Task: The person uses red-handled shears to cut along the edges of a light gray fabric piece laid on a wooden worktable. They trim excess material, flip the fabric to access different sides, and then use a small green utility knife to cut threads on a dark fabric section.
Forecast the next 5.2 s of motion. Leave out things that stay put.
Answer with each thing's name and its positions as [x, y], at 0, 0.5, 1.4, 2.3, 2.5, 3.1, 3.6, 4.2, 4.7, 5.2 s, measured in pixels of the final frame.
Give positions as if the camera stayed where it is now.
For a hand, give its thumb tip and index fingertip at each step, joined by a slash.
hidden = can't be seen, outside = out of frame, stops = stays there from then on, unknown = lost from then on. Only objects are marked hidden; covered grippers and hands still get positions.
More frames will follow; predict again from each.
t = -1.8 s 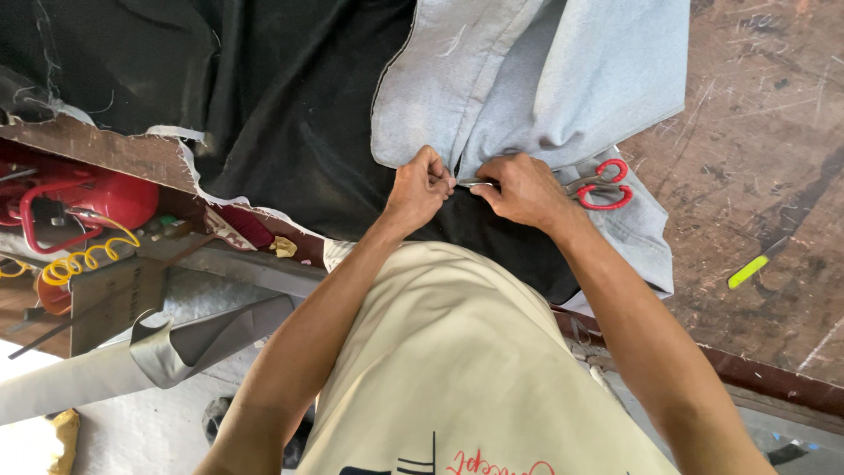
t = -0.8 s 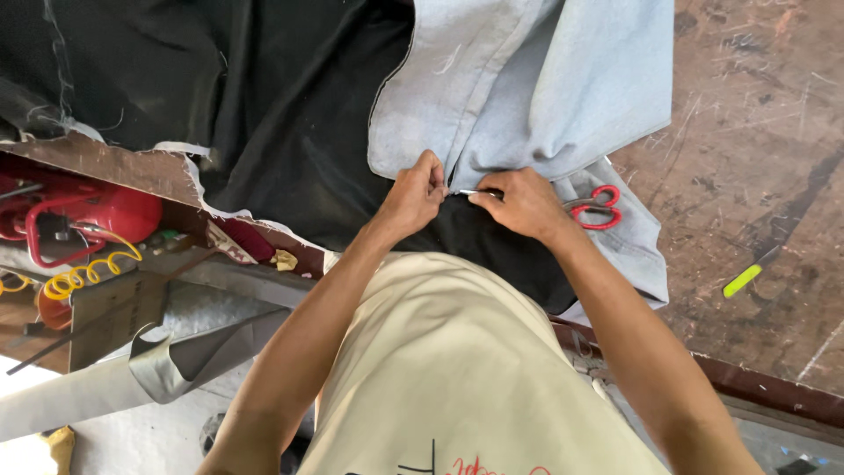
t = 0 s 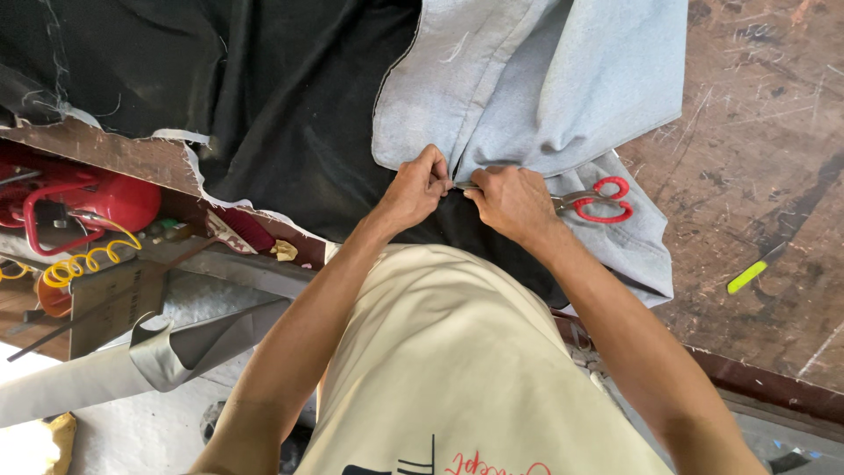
red-handled shears: [561, 202] [559, 203] [568, 211] [557, 207] [554, 210] [566, 218] [570, 217] [567, 225] [562, 228] [549, 220]
left hand: [449, 180]/[439, 177] [448, 180]/[441, 180] [454, 183]/[440, 168] [447, 183]/[435, 176] [447, 184]/[437, 177] [447, 185]/[438, 173] [444, 185]/[438, 171] [460, 194]/[442, 174] [441, 187]/[437, 176] [446, 187]/[439, 176]
right hand: [465, 195]/[480, 191] [465, 196]/[481, 193] [478, 176]/[486, 172] [462, 196]/[477, 194] [460, 197]/[478, 196] [471, 197]/[490, 197] [478, 184]/[488, 179] [478, 186]/[485, 179] [469, 198]/[481, 190] [459, 201]/[477, 199]

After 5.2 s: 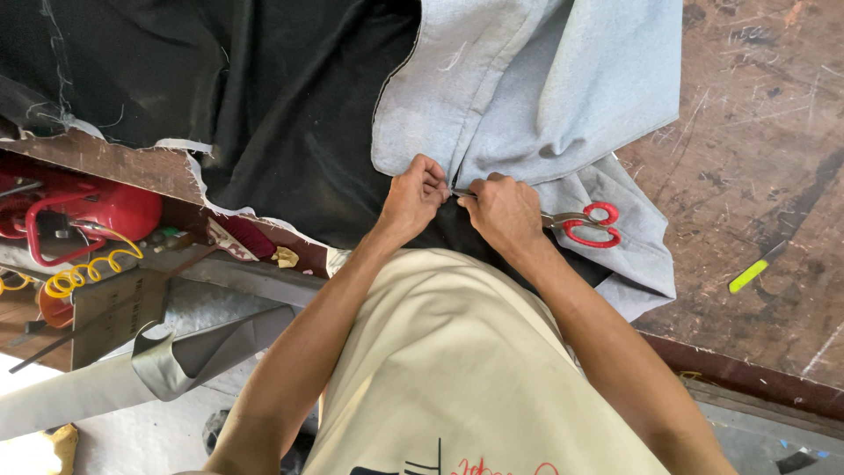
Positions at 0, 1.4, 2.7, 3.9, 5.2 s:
red-handled shears: [550, 219] [548, 227] [523, 262] [540, 224] [528, 262]
left hand: [445, 187]/[439, 177] [424, 181]/[425, 176] [435, 189]/[430, 171] [435, 188]/[434, 172] [441, 193]/[435, 170]
right hand: [459, 201]/[477, 198] [457, 186]/[468, 185] [475, 164]/[479, 180] [449, 202]/[469, 203] [458, 194]/[463, 204]

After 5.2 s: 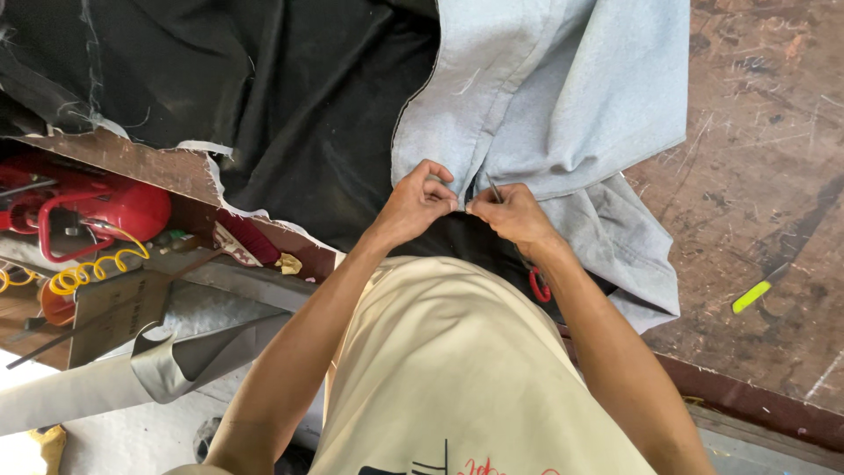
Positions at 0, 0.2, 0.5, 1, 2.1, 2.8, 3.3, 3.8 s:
red-handled shears: [535, 274] [532, 277] [532, 267] [559, 243] [547, 238] [544, 281] [535, 268] [519, 258]
right hand: [470, 205]/[474, 215] [470, 206]/[472, 214] [505, 178]/[495, 207] [471, 214]/[487, 211] [464, 211]/[482, 209] [474, 205]/[478, 206] [473, 202]/[476, 214] [480, 189]/[484, 202]

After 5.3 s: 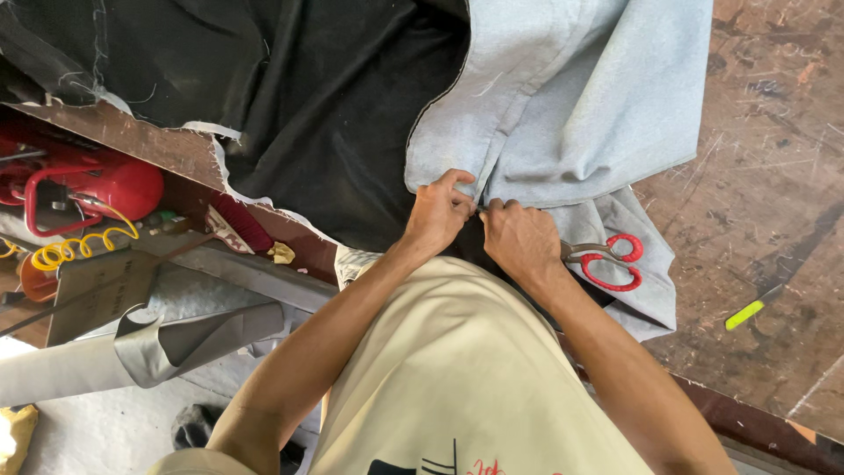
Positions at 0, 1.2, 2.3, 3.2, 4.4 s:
red-handled shears: [568, 249] [554, 281] [533, 263] [527, 254] [673, 332]
light gray fabric piece with dark backing: [559, 108] [563, 105] [560, 106] [567, 112] [521, 93]
left hand: [467, 201]/[471, 178] [463, 199]/[465, 187] [483, 211]/[488, 194] [477, 210]/[490, 194] [353, 101]/[352, 103]
right hand: [482, 216]/[502, 220] [486, 213]/[487, 221] [493, 211]/[496, 219] [528, 201]/[512, 216] [697, 261]/[679, 272]

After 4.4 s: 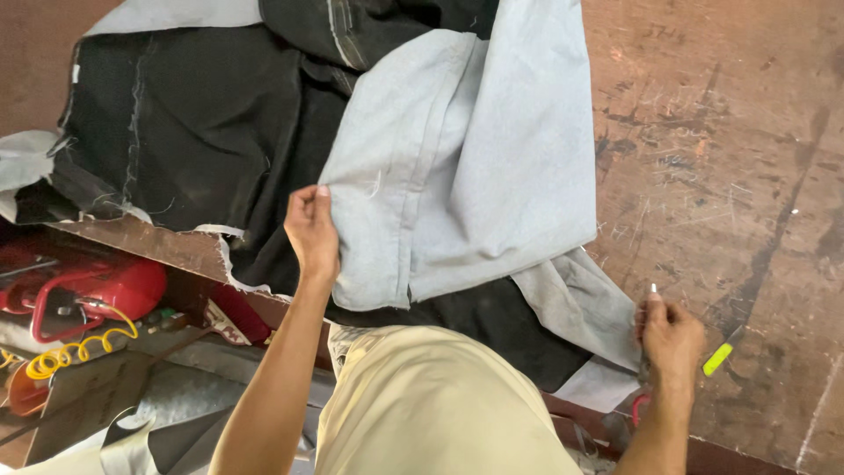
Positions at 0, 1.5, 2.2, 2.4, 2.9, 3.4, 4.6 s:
red-handled shears: [646, 367] hidden [660, 355] stops
light gray fabric piece with dark backing: [468, 172] hidden [570, 135] [585, 139] [552, 148] [507, 118] [502, 129]
small green utility knife: [721, 354] [721, 354] [721, 354] [721, 354] [721, 354] [721, 354] [601, 255]
right hand: [653, 296]/[641, 308] outside [732, 286]/[729, 291] [708, 306]/[714, 304] [714, 301]/[714, 291] [684, 321]/[693, 319] [619, 257]/[622, 251]

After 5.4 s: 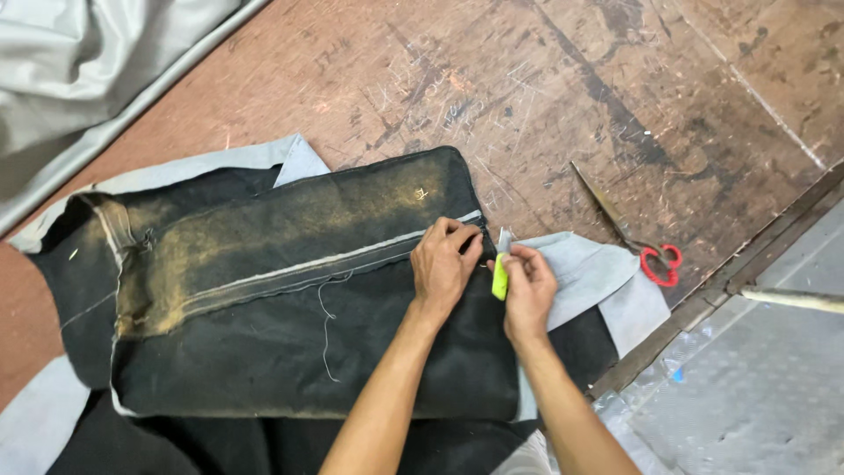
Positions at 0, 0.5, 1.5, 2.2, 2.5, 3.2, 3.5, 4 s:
light gray fabric piece with dark backing: [283, 284] [283, 281] [358, 219] [368, 211] [371, 215] [373, 220] stops
left hand: [480, 237]/[476, 229] [476, 237]/[473, 223] [497, 221]/[495, 211] [495, 222]/[494, 215] [496, 225]/[495, 217] [499, 232]/[490, 217] [498, 231]/[488, 217] [494, 229]/[476, 214]
right hand: [510, 254]/[509, 248] [519, 248]/[526, 236] [523, 250]/[536, 232] [513, 258]/[529, 239] [506, 254]/[520, 238] [495, 251]/[510, 239] stops

